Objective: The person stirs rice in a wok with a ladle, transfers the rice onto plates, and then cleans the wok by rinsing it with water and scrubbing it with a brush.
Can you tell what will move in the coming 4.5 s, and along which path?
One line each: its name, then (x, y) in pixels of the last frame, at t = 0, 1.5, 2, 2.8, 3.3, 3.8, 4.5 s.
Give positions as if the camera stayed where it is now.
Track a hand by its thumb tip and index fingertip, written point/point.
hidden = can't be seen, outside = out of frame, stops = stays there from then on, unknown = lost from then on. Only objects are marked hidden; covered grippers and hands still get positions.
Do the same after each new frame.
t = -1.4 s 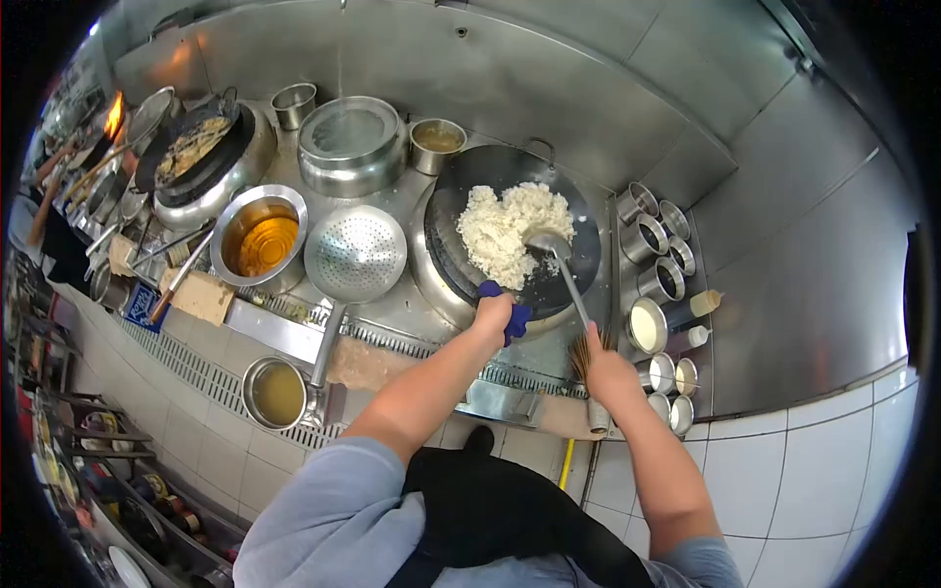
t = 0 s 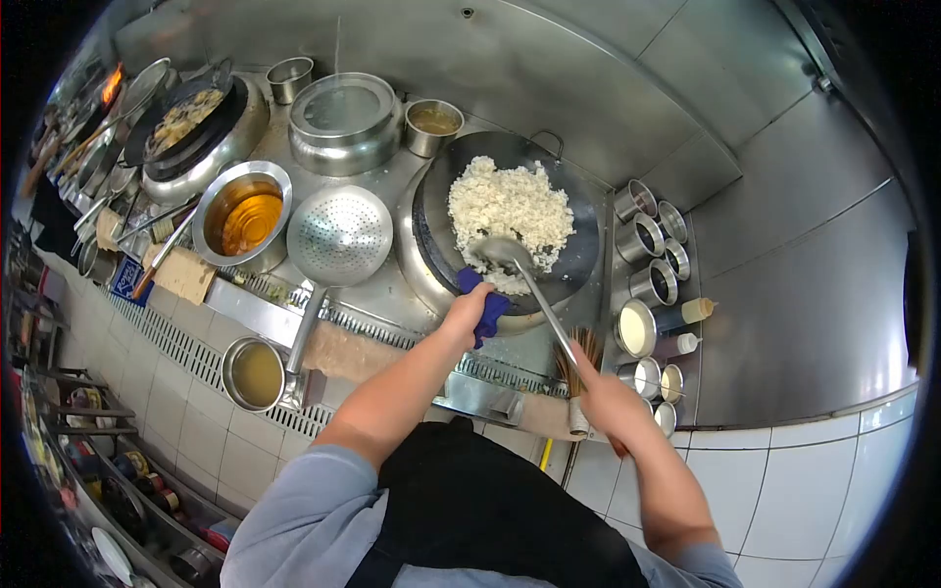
metal ladle with wooden handle: (547, 312) (550, 274) (559, 293) stops
blue cloth: (488, 306) (506, 326) (400, 455) (460, 527) outside outside outside
left hand: (491, 283)/(494, 301) (507, 297)/(511, 314) (394, 435)/(405, 438) (470, 532)/(473, 500) outside outside outside
right hand: (585, 397)/(578, 344) (570, 341)/(574, 299) (562, 435)/(546, 424) (454, 520)/(449, 522) outside (378, 575)/(372, 569) (398, 499)/(390, 496)

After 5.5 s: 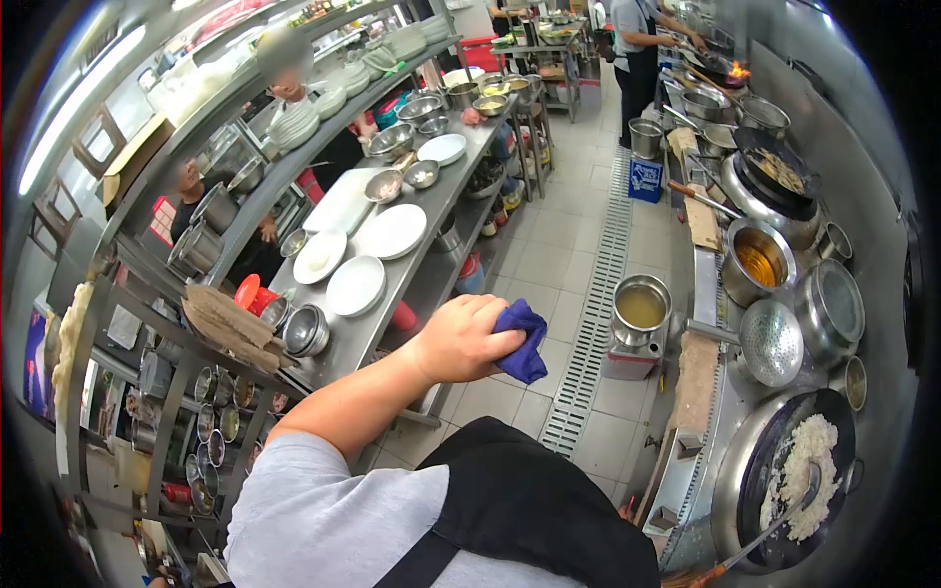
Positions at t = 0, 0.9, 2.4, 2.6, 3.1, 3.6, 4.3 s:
metal ladle with wooden handle: (757, 541) (757, 541) (757, 541) (764, 530) (768, 540) (779, 501) (717, 575)
blue cloth: (522, 341) (488, 366) (626, 414) (685, 444) (748, 495) (747, 480) (748, 474)
left hand: (507, 359)/(519, 337) (466, 372)/(477, 361) (648, 404)/(639, 407) (713, 412)/(698, 443) (771, 483)/(764, 493) (764, 473)/(761, 476) (768, 467)/(761, 478)
right hand: (612, 512)/(617, 504) (605, 519)/(608, 512) (626, 469)/(633, 466) (742, 542)/(776, 527) (751, 537)/(773, 537) (763, 492)/(784, 498) outside

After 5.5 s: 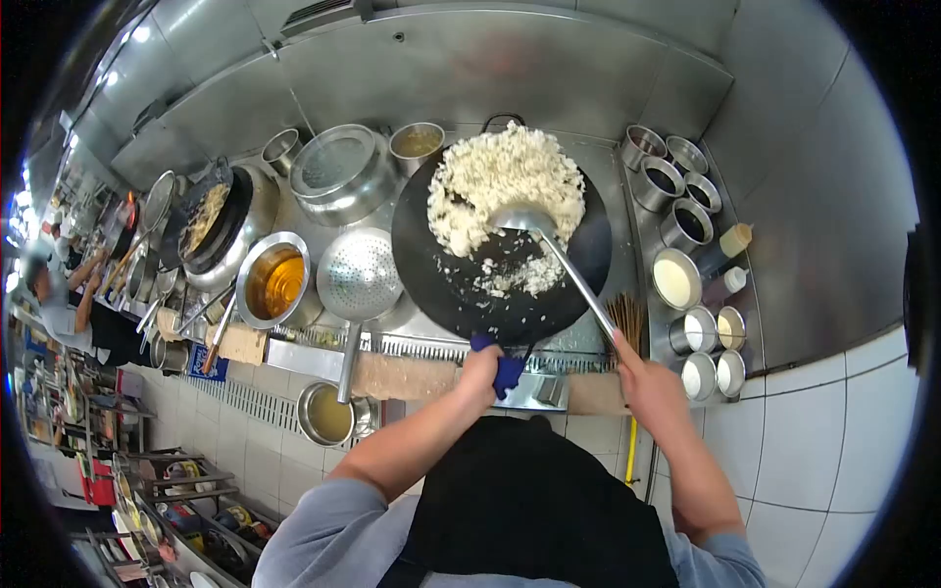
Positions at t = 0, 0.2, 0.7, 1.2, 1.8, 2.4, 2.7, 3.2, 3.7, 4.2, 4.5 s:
black wok: (501, 240) (503, 216) (496, 211) (498, 210) (501, 209) (503, 210) (502, 210) (500, 211) (502, 212) (499, 212) (507, 233)
metal ladle with wooden handle: (584, 290) (619, 312) (564, 239) (566, 288) (582, 242) (547, 231) (537, 235) (586, 245) (576, 257) (603, 276) (596, 342)
blue cloth: (503, 367) (503, 306) (500, 303) (507, 307) (509, 307) (509, 305) (508, 303) (507, 301) (508, 303) (511, 307) (526, 340)
left hand: (499, 343)/(503, 339) (497, 285)/(499, 287) (498, 284)/(503, 290) (498, 283)/(505, 287) (495, 281)/(509, 288) (492, 278)/(506, 283) (491, 279)/(505, 284) (488, 277)/(502, 283) (486, 283)/(500, 289) (503, 283)/(512, 284) (513, 320)/(516, 311)
right hand: (627, 371)/(621, 333) (679, 391)/(668, 350) (605, 329)/(597, 283) (591, 354)/(590, 325) (610, 310)/(606, 271) (562, 276)/(562, 245) (555, 274)/(553, 249) (609, 291)/(607, 258) (618, 334)/(613, 296) (637, 348)/(635, 309) (665, 407)/(653, 371)

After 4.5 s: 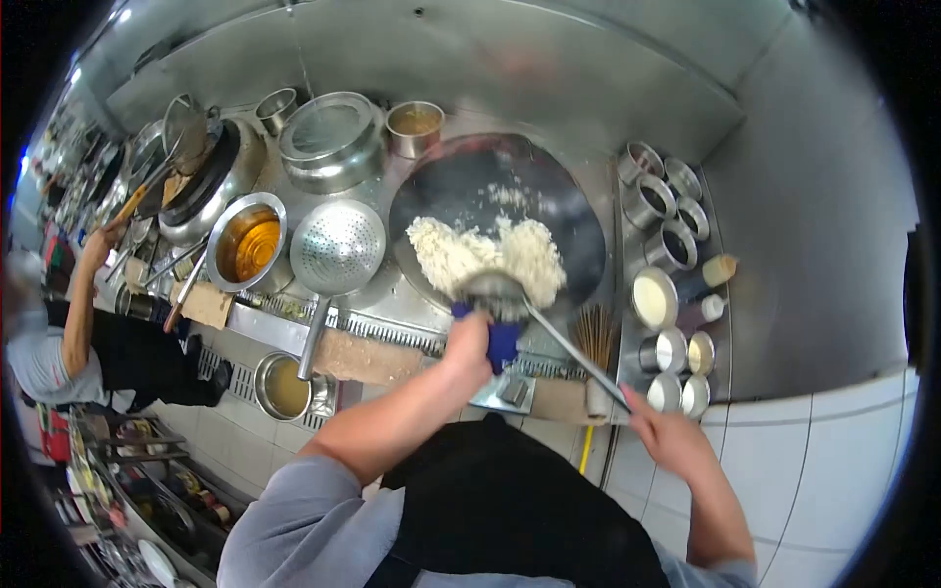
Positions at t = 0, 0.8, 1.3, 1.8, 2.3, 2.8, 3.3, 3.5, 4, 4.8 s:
black wok: (497, 226) (489, 240) (491, 208) (491, 204) (491, 205) (499, 224) (493, 238) (494, 231) (495, 224) (487, 240)
metal ladle with wooden handle: (570, 350) (559, 282) (571, 281) (567, 316) (562, 289) (561, 336) (572, 351) (551, 296) (624, 329) (519, 363)
blue cloth: (500, 338) (474, 370) (496, 298) (493, 296) (484, 300) (494, 324) (487, 346) (469, 358) (462, 335) (456, 364)
left hand: (490, 316)/(493, 307) (477, 349)/(480, 323) (486, 279)/(485, 279) (482, 279)/(484, 278) (479, 277)/(484, 281) (489, 303)/(488, 300) (481, 318)/(485, 315) (469, 338)/(472, 335) (460, 313)/(462, 305) (455, 344)/(456, 343)
right hand: (634, 424)/(626, 387) (595, 361)/(596, 326) (599, 349)/(599, 310) (605, 394)/(606, 351) (589, 378)/(591, 332) (611, 410)/(607, 370) (629, 423)/(623, 377) (589, 374)/(585, 335) (623, 417)/(632, 372) (516, 416)/(498, 418)

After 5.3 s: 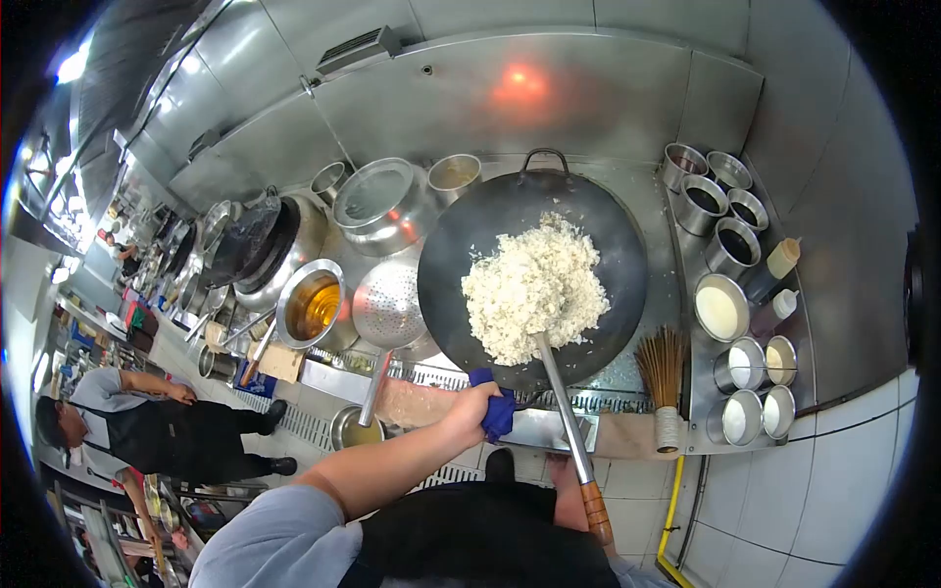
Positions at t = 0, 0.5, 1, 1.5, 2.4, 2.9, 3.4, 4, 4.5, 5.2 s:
black wok: (532, 279) (524, 279) (496, 368) outside outside outside outside outside outside outside
metal ladle with wooden handle: (562, 404) (562, 398) (610, 424) outside outside outside outside outside (252, 572) outside
blue cloth: (497, 409) (497, 406) (523, 448) outside outside outside outside outside outside outside
left hand: (499, 389)/(503, 392) (500, 385)/(503, 387) (508, 428)/(515, 424) outside outside outside outside outside outside outside
right hand: (559, 444)/(551, 439) (586, 451)/(565, 449) (610, 447)/(595, 453) outside outside outside outside outside outside/(298, 575) outside

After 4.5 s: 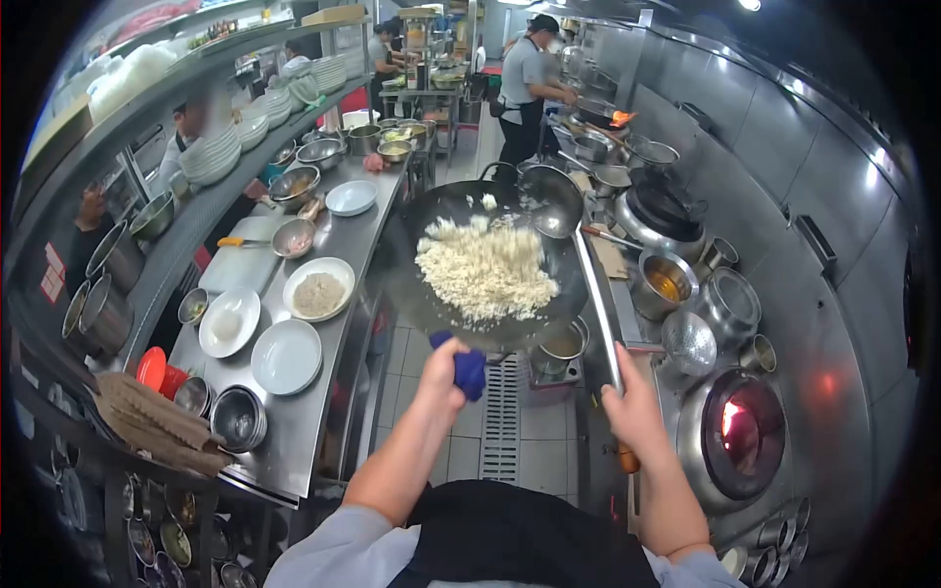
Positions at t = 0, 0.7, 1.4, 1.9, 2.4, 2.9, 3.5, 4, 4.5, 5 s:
black wok: (487, 265) (463, 355) (350, 349) (368, 367) (384, 379) (366, 335) (387, 317) (420, 307) (432, 297) (450, 304)
metal ladle with wooden handle: (597, 301) (479, 404) (389, 373) (313, 371) (320, 356) (445, 345) (452, 381) (501, 362) (526, 344) (521, 358)
blue cloth: (468, 369) (440, 433) (358, 462) (380, 458) (393, 465) (380, 438) (388, 416) (419, 400) (431, 392) (442, 387)
left hand: (464, 350)/(472, 348) (440, 411)/(443, 413) (347, 436)/(352, 437) (374, 440)/(380, 439) (388, 445)/(392, 445) (371, 413)/(374, 417) (384, 393)/(389, 394) (416, 377)/(422, 378) (427, 370)/(429, 370) (436, 363)/(440, 366)
right hand: (609, 388)/(619, 343) (511, 437)/(504, 427) (440, 403)/(413, 386) (336, 395)/(329, 372) (367, 390)/(350, 357) (479, 399)/(475, 368) (518, 432)/(498, 394) (542, 423)/(535, 383) (552, 403)/(547, 367) (561, 449)/(560, 400)

